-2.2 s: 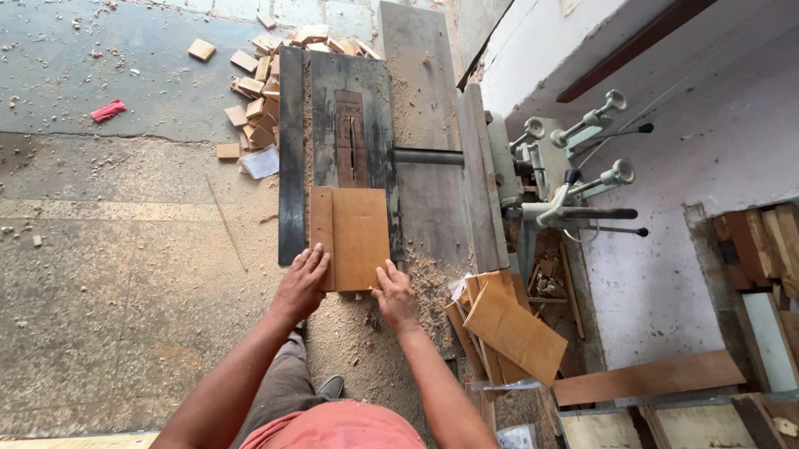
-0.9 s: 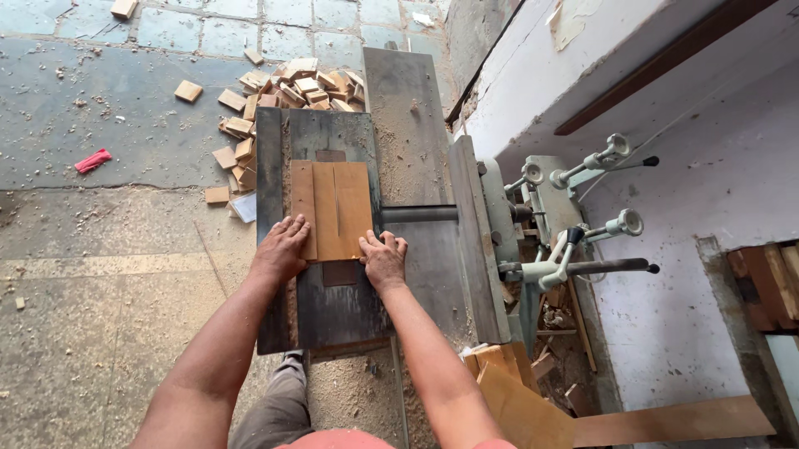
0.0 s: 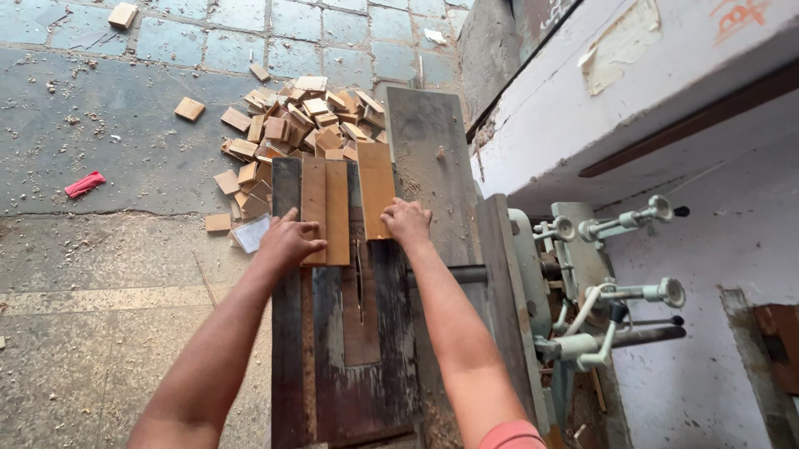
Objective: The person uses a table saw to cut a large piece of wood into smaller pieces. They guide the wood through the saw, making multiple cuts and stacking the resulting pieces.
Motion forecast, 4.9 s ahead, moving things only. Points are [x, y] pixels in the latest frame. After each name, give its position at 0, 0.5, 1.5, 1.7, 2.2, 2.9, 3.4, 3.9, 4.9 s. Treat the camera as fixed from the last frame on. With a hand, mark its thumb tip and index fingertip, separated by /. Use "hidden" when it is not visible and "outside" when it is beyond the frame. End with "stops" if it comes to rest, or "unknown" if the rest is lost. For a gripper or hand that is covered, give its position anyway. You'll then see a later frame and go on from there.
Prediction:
stacked brown wooden boards: [325, 210] [307, 214] [357, 384] [354, 374] [342, 347] [346, 291] [303, 281] [352, 376] [360, 327]
orange-brown wooden planks: [376, 190] [379, 192] outside outside stops
left hand: [328, 248]/[318, 224] [295, 239]/[279, 220] [316, 389]/[313, 354] [310, 376]/[313, 348] [309, 351]/[312, 316] [309, 298]/[309, 265] [284, 284]/[282, 254] [335, 392]/[328, 347] [333, 331]/[334, 298]
right hand: [383, 217]/[385, 213] [364, 194]/[390, 176] outside [425, 417]/[430, 386] [388, 348]/[387, 319] [385, 289]/[383, 263] [396, 223]/[398, 211] [409, 329]/[411, 310] [385, 329]/[387, 298]

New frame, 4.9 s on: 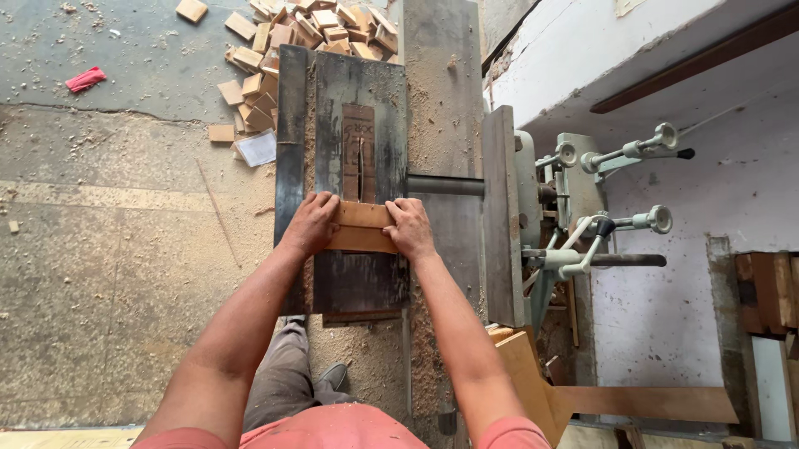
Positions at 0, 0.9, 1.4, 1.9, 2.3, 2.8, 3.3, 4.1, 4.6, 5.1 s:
stacked brown wooden boards: [360, 227] [341, 149] hidden hidden hidden hidden hidden hidden hidden hidden
orange-brown wooden planks: [524, 377] [524, 377] [524, 377] [524, 377] [515, 388] [515, 396] [525, 395] [336, 260] [337, 230] [338, 192]
left hand: [334, 228]/[337, 197] [330, 148]/[327, 119] outside [299, 280]/[305, 263] [417, 392]/[434, 370] [465, 398]/[489, 350] [478, 372]/[470, 346] [296, 294]/[299, 250] [299, 253]/[302, 220] [301, 212]/[303, 180]
right hand: [384, 231]/[388, 202] [387, 158]/[390, 133] [456, 81]/[482, 40] [511, 438]/[550, 411] [543, 425]/[568, 388] [522, 433]/[546, 385] [553, 422]/[556, 413] [379, 283]/[393, 254] [389, 259]/[391, 235] [392, 218]/[389, 195]

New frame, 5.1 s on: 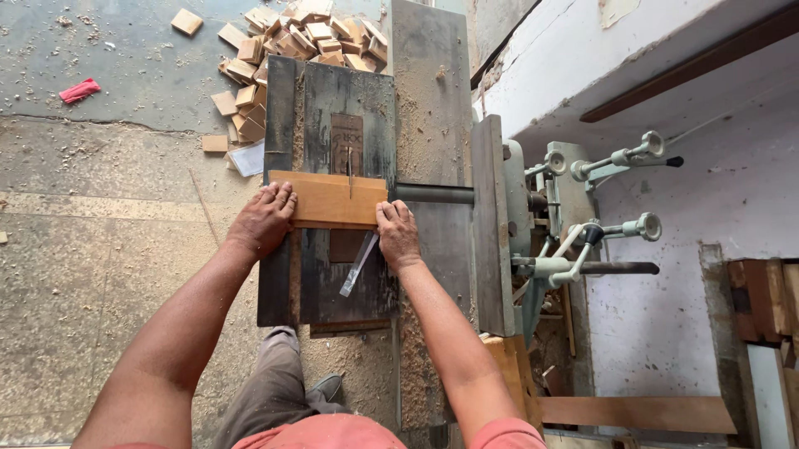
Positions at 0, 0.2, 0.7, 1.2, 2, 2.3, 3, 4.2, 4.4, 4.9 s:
orange-brown wooden planks: [328, 201] [329, 187] [311, 168] [312, 174] [349, 285] [348, 257] [351, 195] hidden hidden hidden
pair of orange-brown wooden planks: [506, 372] [506, 372] [506, 372] [506, 372] [506, 372] [506, 372] [506, 372] [506, 372] [506, 372] [493, 398]
left hand: [292, 222]/[294, 189] [291, 208]/[293, 177] [287, 190]/[293, 154] [282, 199]/[298, 157] [320, 310]/[325, 288] [322, 284]/[324, 261] [326, 220]/[327, 197] unknown
right hand: [383, 226]/[380, 204] [382, 211]/[379, 188] [397, 59]/[393, 40] [505, 153]/[516, 122] [378, 309]/[377, 293] [378, 286]/[377, 268] [379, 221]/[378, 202] [545, 374]/[574, 362] [473, 440]/[525, 418] [471, 446]/[525, 414]

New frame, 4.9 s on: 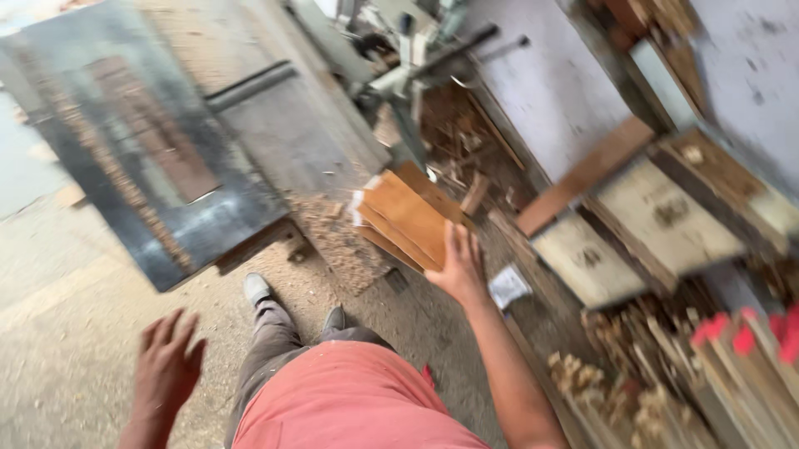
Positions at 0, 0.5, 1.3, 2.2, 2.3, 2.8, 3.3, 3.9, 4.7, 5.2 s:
pair of orange-brown wooden planks: [406, 222] [220, 239] [189, 208] [167, 175] [164, 171] [153, 154] [145, 144] [118, 137] [160, 226] [216, 202]
left hand: [204, 342]/[196, 318] [239, 291]/[213, 256] [185, 258]/[160, 218] [162, 222]/[134, 182] [159, 218]/[132, 178] [150, 200]/[118, 159] [142, 189]/[110, 148] [127, 173]/[104, 135] [167, 276]/[123, 224] [209, 247]/[187, 213]
right hand: [427, 274]/[450, 220] [294, 250]/[263, 200] [258, 209]/[239, 179] [242, 177]/[220, 147] [240, 173]/[217, 143] [225, 156]/[205, 125] [221, 147]/[199, 117] [192, 97]/[166, 68] [224, 120]/[212, 88] [269, 213]/[250, 186]

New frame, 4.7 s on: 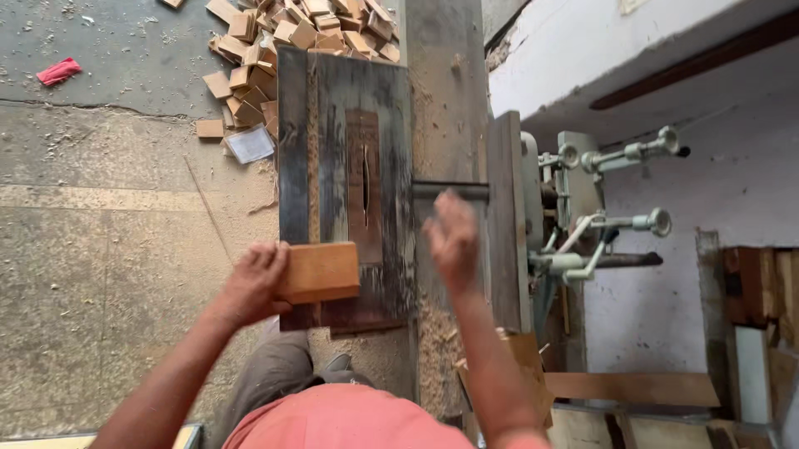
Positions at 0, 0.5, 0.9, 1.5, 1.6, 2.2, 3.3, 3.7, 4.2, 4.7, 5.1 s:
pair of orange-brown wooden planks: [317, 272] [363, 265] [363, 229] [361, 191] [360, 181] [350, 41] hidden hidden hidden hidden hidden
narrow brown wooden plank: [520, 377] [520, 377] [520, 377] hidden hidden hidden [490, 365] [454, 364] [342, 277] [347, 235] [343, 195]
left hand: [284, 304]/[283, 241] [327, 294]/[332, 258] [332, 259]/[334, 222] [329, 220]/[330, 182] [329, 211]/[329, 172] [324, 70]/[317, 13] [228, 366]/[235, 326] [299, 396]/[302, 375] [300, 305]/[299, 250] [301, 259]/[300, 207] [300, 218]/[298, 167]
right hand: [426, 223]/[437, 197] [390, 294]/[392, 266] [393, 255]/[393, 228] [390, 216]/[392, 189] [391, 206]/[392, 179] [396, 66]/[393, 32] [506, 406]/[530, 371] [487, 401]/[503, 362] [381, 298]/[386, 256] [386, 259]/[390, 218] [385, 217]/[390, 176]

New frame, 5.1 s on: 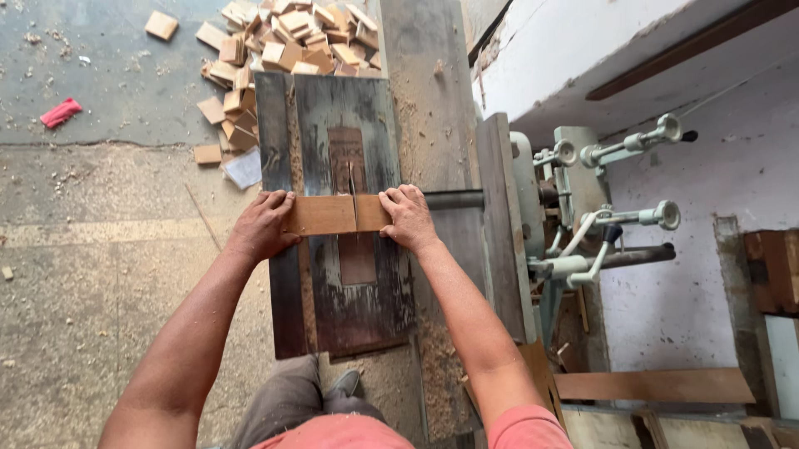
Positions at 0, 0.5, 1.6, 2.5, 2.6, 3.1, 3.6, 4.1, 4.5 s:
narrow brown wooden plank: [337, 215] [322, 289] [355, 233] hidden hidden hidden hidden hidden hidden
wide wooden boards with dark streak: [539, 372] [539, 372] [539, 372] [539, 372] [539, 372] [539, 372] [528, 404] [534, 419] [521, 420]
left hand: [295, 242]/[289, 191] [298, 313]/[291, 269] [329, 256]/[327, 217] unknown
right hand: [382, 233]/[384, 192] [435, 74]/[465, 38] [387, 252]/[386, 215] [495, 207]/[511, 184] [527, 300]/[544, 282] [495, 439]/[538, 395] [516, 411]/[548, 392] [511, 417]/[552, 418] [502, 425]/[521, 421]

